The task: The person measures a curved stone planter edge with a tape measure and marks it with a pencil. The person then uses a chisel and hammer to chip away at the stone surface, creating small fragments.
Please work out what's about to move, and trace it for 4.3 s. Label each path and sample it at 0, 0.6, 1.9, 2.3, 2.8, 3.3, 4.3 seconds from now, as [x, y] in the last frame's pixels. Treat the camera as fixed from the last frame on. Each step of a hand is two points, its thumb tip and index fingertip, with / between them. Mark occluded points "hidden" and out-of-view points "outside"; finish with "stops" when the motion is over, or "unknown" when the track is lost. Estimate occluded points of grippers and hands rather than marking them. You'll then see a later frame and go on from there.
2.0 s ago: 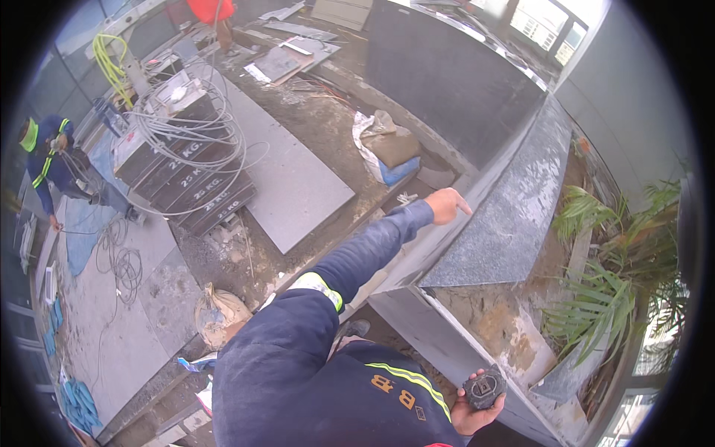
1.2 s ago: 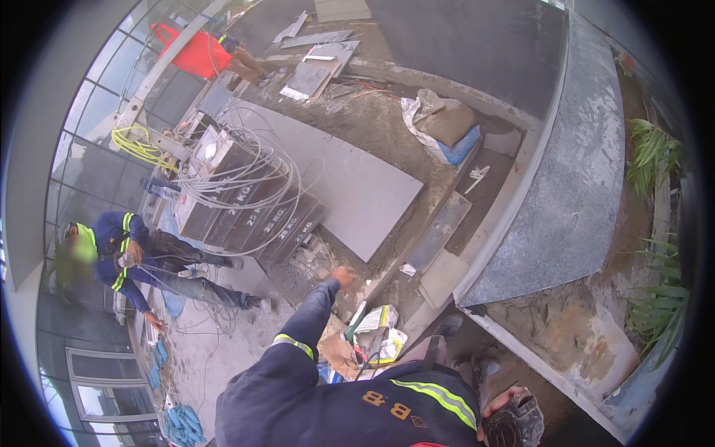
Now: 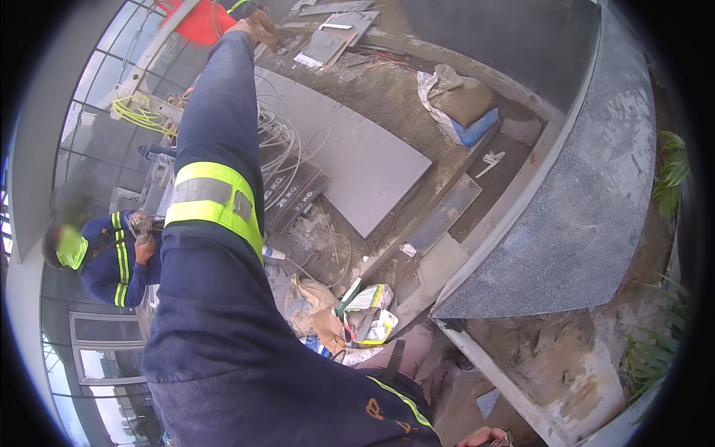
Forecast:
black tape measure: [498, 443] outside outside outside outside outside outside
left hand: [248, 34]/[242, 27] [243, 48]/[240, 27] [243, 45]/[242, 28] [243, 47]/[246, 26] [242, 46]/[239, 26] [248, 46]/[246, 25] [247, 42]/[244, 25]
right hand: [495, 422]/[480, 427] outside [452, 439]/[450, 437] [470, 437]/[461, 436] [462, 440]/[452, 439] [463, 440]/[452, 437] outside/[449, 442]

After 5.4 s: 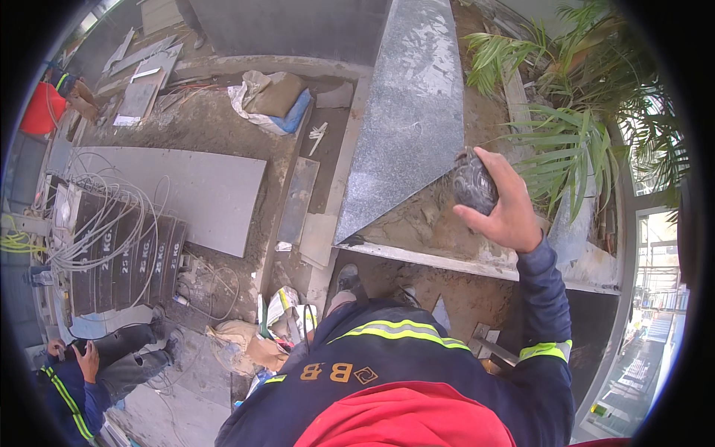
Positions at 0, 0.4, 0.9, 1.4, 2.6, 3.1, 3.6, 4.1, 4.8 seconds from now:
black tape measure: [475, 184] [425, 130] stops
putty knife with dark, wide blade: hidden hidden hidden hidden [626, 339] [636, 312] [600, 336] [486, 379] [318, 321]
putty knife with long, cement-stained blade: hidden hidden hidden hidden [633, 306] [633, 306] [587, 336] [454, 379] [252, 387]
left hand: [324, 334]/[320, 327] [271, 276]/[268, 272] [312, 292]/[308, 285] [317, 342]/[311, 336] [390, 327]/[386, 320] [433, 349]/[423, 344] [433, 393]/[424, 390] [469, 400]/[464, 381] [262, 361]/[274, 354]
right hand: [462, 213]/[479, 153] [436, 137]/[468, 82] [418, 315]/[418, 281] [448, 357]/[444, 341] [623, 347]/[628, 342] [632, 319]/[636, 315] [639, 303]/[645, 301] [471, 399]/[467, 387] [324, 331]/[318, 314]

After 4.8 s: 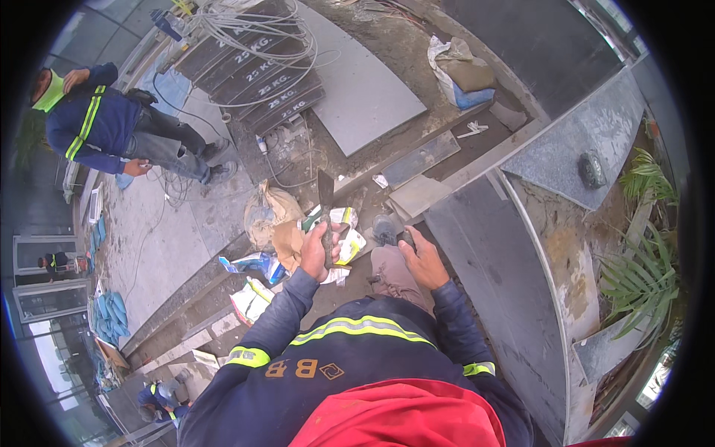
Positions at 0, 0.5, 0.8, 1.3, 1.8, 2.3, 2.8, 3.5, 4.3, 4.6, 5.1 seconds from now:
putty knife with dark, wide blade: [404, 231] [394, 110] [375, 28] outside outside outside outside outside outside outside outside
putty knife with long, cement-stained blade: [325, 212] [287, 58] [300, 12] outside outside outside outside outside outside stops
left hand: [321, 221]/[336, 226] [280, 121]/[297, 135] [304, 61]/[308, 75] outside/[346, 9] outside outside outside outside outside stops
right hand: [403, 243]/[408, 228] [390, 115]/[389, 127] [376, 28]/[368, 40] outside outside outside outside outside outside outside outside

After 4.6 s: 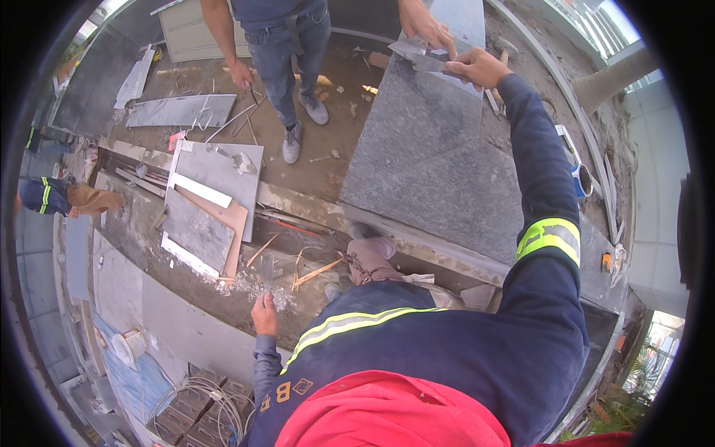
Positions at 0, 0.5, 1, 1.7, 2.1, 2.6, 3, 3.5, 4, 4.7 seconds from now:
putty knife with dark, wide blade: [440, 66] [420, 52] [428, 268] outside outside outside outside outside outside outside
putty knife with long, cement-stained blade: [266, 279] [268, 273] [369, 326] [482, 368] [546, 432] [581, 408] [582, 388] [585, 383] stops
left hand: [267, 294]/[271, 300] [269, 289]/[273, 297] [289, 284]/[288, 292] [469, 372]/[470, 359] [542, 430]/[545, 429] [577, 406]/[586, 399] [578, 386]/[585, 377] [582, 381]/[588, 375] stops
right hand: [446, 64]/[454, 74] [426, 50]/[439, 63] [429, 302]/[426, 280] outside outside outside outside outside outside outside

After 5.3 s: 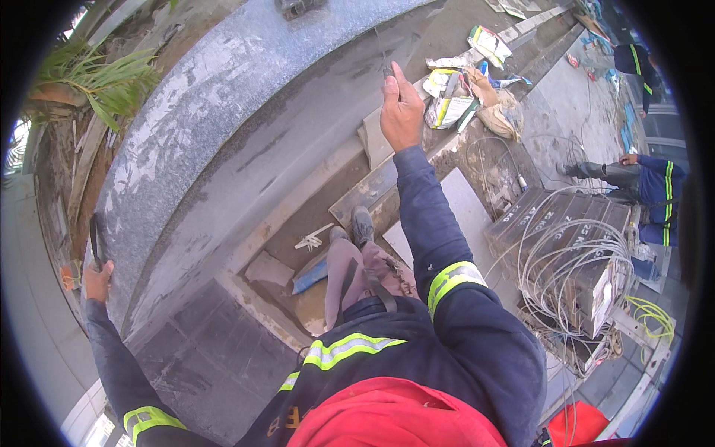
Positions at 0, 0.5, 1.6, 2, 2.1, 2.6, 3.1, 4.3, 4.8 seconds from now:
putty knife with dark, wide blade: [385, 61] [374, 79] [364, 84] [342, 94] [361, 85] [339, 89] [316, 94] [428, 67] [380, 44]
right hand: [392, 77]/[396, 63] [376, 89]/[385, 72] [357, 102]/[371, 80] [337, 113]/[355, 89] [346, 109]/[366, 86] [319, 120]/[338, 94] [304, 128]/[321, 98] [434, 91]/[430, 74] [415, 35]/[383, 20]

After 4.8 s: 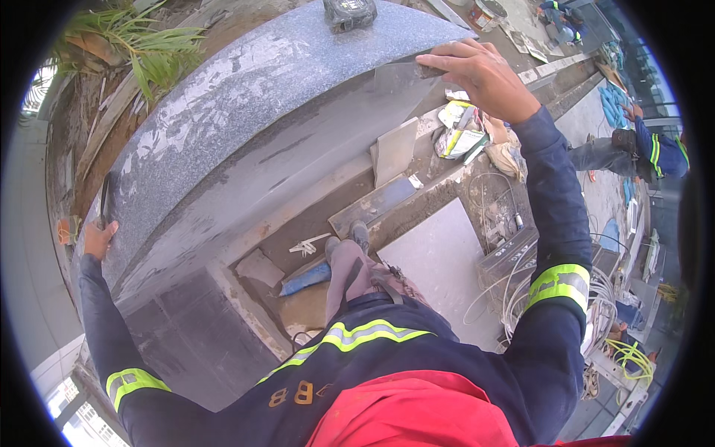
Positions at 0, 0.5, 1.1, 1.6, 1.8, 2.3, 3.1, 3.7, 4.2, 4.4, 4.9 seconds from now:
putty knife with dark, wide blade: [413, 73] [406, 49] [461, 37] [488, 26] [520, 25] [456, 69] [430, 77] [413, 84] [373, 104] [341, 112] [326, 114]
right hand: [445, 70]/[420, 52] [425, 39]/[407, 35] [479, 27]/[463, 24] [507, 27]/[495, 18] [529, 35]/[522, 20] [454, 77]/[457, 68] [423, 99]/[426, 84] [398, 109]/[409, 92] [359, 131]/[372, 108] [337, 135]/[351, 112] [316, 141]/[334, 117]

